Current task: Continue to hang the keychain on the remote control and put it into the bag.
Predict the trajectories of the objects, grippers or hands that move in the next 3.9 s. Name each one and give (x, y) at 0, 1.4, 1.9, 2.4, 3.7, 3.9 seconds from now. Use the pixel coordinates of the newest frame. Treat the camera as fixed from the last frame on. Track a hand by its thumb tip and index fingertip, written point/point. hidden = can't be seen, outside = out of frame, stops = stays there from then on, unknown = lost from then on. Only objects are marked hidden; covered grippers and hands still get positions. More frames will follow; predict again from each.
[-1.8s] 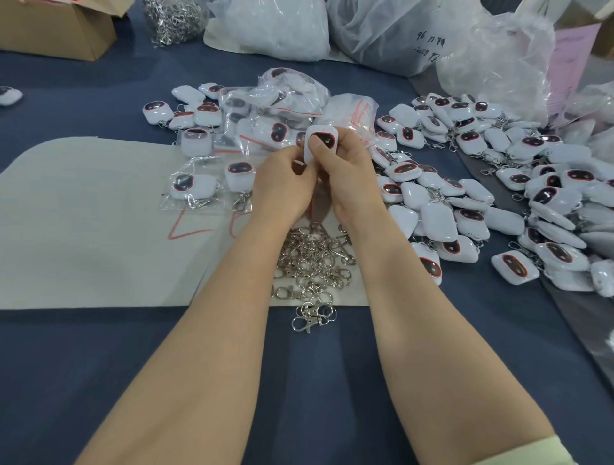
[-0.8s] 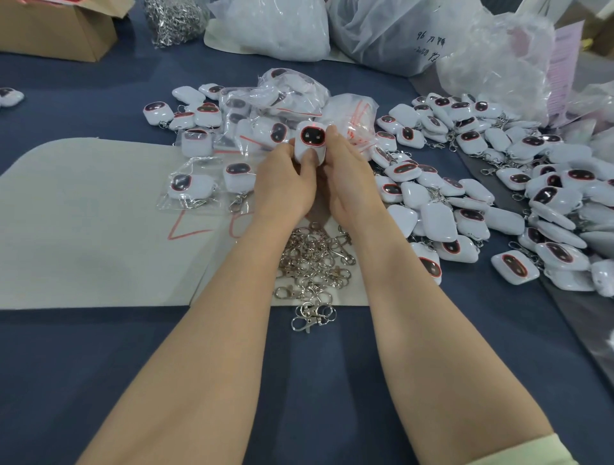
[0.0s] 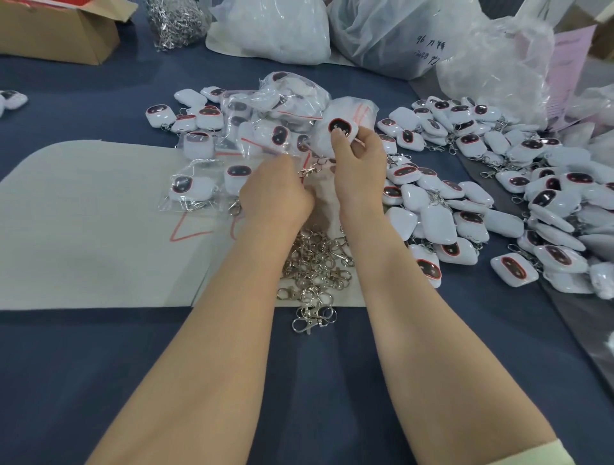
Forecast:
clear zip bag with red seal: (226, 189) (218, 176) (230, 178) (285, 122) (240, 197) (241, 197)
white remote with red-rimmed black panel: (337, 133) hidden hidden hidden (236, 190) (236, 189)
left hand: (307, 178)/(288, 171) (257, 102)/(258, 97) (282, 129)/(284, 125) (254, 71)/(265, 53) (315, 162)/(320, 162) (305, 147)/(309, 159)
right hand: (335, 135)/(338, 134) (305, 101)/(281, 135) (318, 112)/(306, 158) (309, 104)/(277, 142) (330, 178)/(335, 165) (326, 133)/(328, 142)

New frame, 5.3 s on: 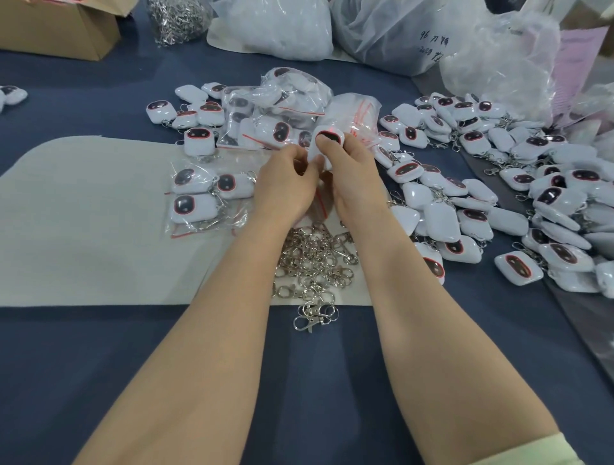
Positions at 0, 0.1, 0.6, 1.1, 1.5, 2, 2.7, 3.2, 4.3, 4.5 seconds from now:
clear zip bag with red seal: (238, 194) (238, 194) (238, 194) (238, 194) (238, 193) (237, 193) (230, 185) (233, 186) (233, 181) (262, 191)
white remote with red-rimmed black panel: (234, 185) (234, 185) (234, 185) (234, 185) (234, 185) (233, 185) (230, 183) (234, 185) (260, 184) (264, 184)
white remote with red-rimmed black panel: (325, 145) (324, 145) (313, 144) (321, 141) (353, 128) (350, 121) (312, 143) hidden hidden (262, 203)
left hand: (320, 151)/(312, 161) (318, 151)/(310, 161) (302, 150)/(301, 170) (301, 146)/(295, 134) (307, 176)/(293, 167) (305, 178)/(298, 180) (278, 143)/(278, 131) (301, 136)/(303, 123) (293, 110)/(297, 99) (324, 162)/(326, 157)
right hand: (317, 144)/(319, 150) (316, 145)/(318, 151) (317, 144)/(306, 144) (312, 157)/(315, 146) (341, 132)/(354, 120) (338, 124)/(353, 111) (300, 146)/(322, 136) (309, 150)/(310, 159) (326, 103)/(312, 140) (385, 134)/(384, 129)

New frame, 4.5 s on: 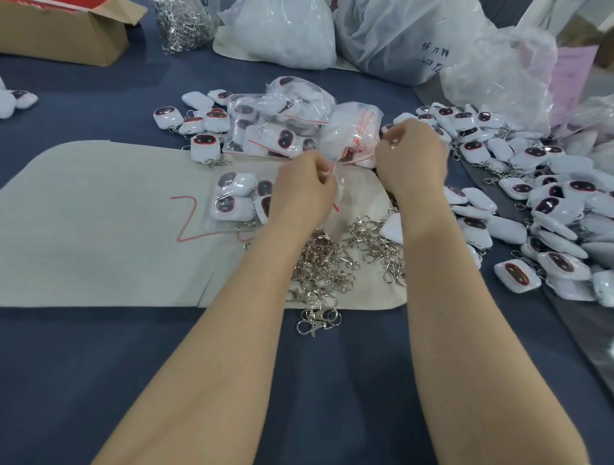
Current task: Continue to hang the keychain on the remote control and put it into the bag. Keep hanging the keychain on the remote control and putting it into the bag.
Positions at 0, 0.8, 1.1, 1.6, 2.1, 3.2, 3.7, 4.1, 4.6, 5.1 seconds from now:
clear zip bag with red seal: (267, 197) (250, 197) stops
white remote with red-rimmed black panel: (269, 190) (236, 183) stops
white remote with red-rimmed black panel: (266, 208) (240, 207) stops
white remote with red-rimmed black panel: hidden hidden (323, 148) (331, 155) (332, 158) (329, 159) stops
left hand: (327, 169)/(330, 165) (332, 160)/(326, 147) (325, 149)/(325, 158) (326, 162)/(328, 168) (322, 171)/(320, 169) (321, 170)/(316, 170) (321, 169)/(317, 170) stops
right hand: (388, 143)/(387, 138) (395, 128)/(390, 131) (340, 110)/(328, 156) (319, 150)/(327, 153) (318, 156)/(319, 154) (318, 158)/(317, 153) (318, 159)/(317, 154) (323, 155)/(312, 152) (317, 158)/(317, 152) (323, 155)/(313, 154)

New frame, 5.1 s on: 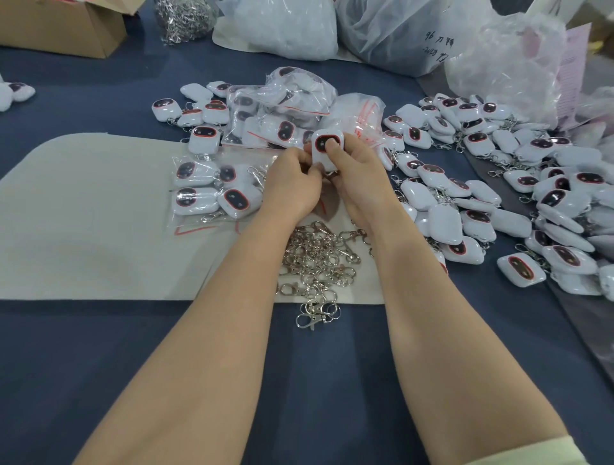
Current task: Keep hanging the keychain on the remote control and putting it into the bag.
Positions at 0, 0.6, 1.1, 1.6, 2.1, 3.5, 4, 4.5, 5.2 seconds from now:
white remote with red-rimmed black panel: (327, 149) (327, 148) (329, 145) (277, 128) (216, 108) stops
white remote with red-rimmed black panel: hidden hidden hidden hidden hidden (304, 139) (323, 137) (327, 139) (318, 136)
left hand: (318, 159)/(317, 161) (310, 158)/(314, 158) (309, 155)/(316, 155) (233, 116)/(229, 96) (294, 137)/(297, 119) (285, 130)/(309, 148) (317, 160)/(320, 155) (323, 150)/(323, 161) (308, 151)/(319, 158)
right hand: (323, 147)/(313, 145) (318, 161)/(317, 145) (322, 162)/(320, 147) (242, 127)/(260, 129) (355, 128)/(352, 116) (306, 137)/(296, 129) (313, 134)/(309, 141) (315, 136)/(314, 138) (308, 150)/(300, 136)

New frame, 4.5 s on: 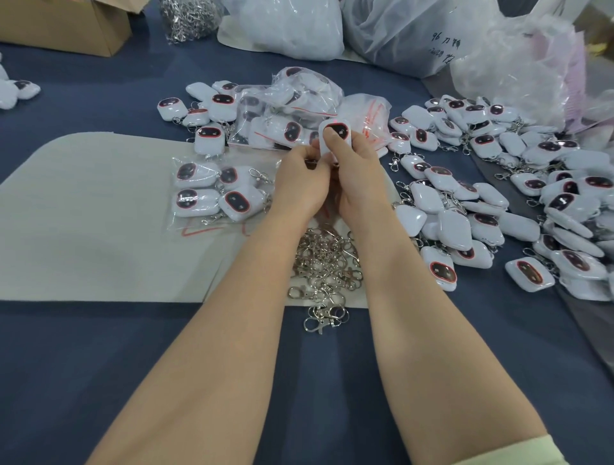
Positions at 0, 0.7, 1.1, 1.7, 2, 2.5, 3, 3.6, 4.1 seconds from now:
clear zip bag with red seal: (248, 195) (248, 195) (248, 195) (248, 195) (248, 195) (248, 195) (249, 193) (241, 191) (230, 185)
white remote with red-rimmed black panel: (335, 140) (325, 137) (325, 137) (327, 141) (328, 140) (336, 130) (360, 129) (319, 124) (312, 138)
left hand: (331, 151)/(330, 162) (315, 152)/(326, 159) (313, 152)/(321, 155) (315, 157)/(328, 159) (315, 156)/(328, 159) (313, 140)/(322, 134) (316, 180)/(304, 163) (305, 160)/(291, 151) (286, 135)/(284, 121)
right hand: (322, 137)/(321, 139) (315, 151)/(307, 137) (312, 139)/(306, 137) (329, 130)/(313, 133) (329, 133)/(312, 137) (325, 134)/(318, 133) (355, 123)/(359, 142) (319, 115)/(334, 119) (308, 131)/(322, 128)

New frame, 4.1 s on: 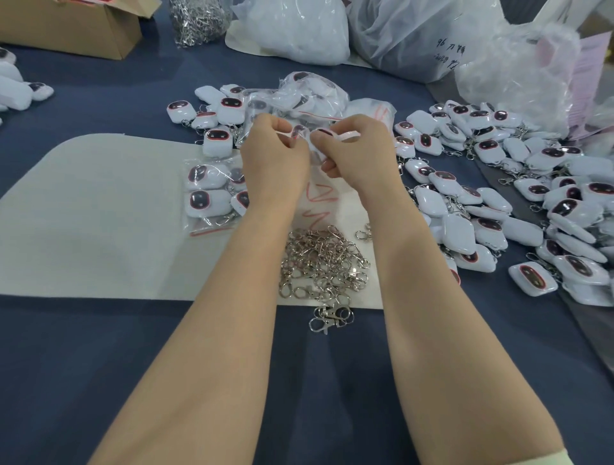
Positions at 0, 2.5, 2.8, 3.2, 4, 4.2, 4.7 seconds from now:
clear zip bag with red seal: (238, 187) (248, 200) (260, 203) (267, 205) stops
white remote with red-rimmed black panel: (319, 142) (235, 181) (239, 183) stops
white remote with red-rimmed black panel: hidden hidden hidden (366, 140) (337, 154) (334, 156) (326, 155)
left hand: (294, 138)/(292, 124) (330, 175)/(319, 189) (336, 190)/(320, 209) (334, 157)/(330, 147) (335, 164)/(341, 167) (334, 165)/(330, 159) (328, 165)/(327, 162)
right hand: (315, 135)/(329, 133) (357, 162)/(351, 163) (392, 184)/(390, 165) (369, 142)/(362, 127) (324, 148)/(323, 150) (321, 154)/(325, 150) (328, 152)/(320, 149)

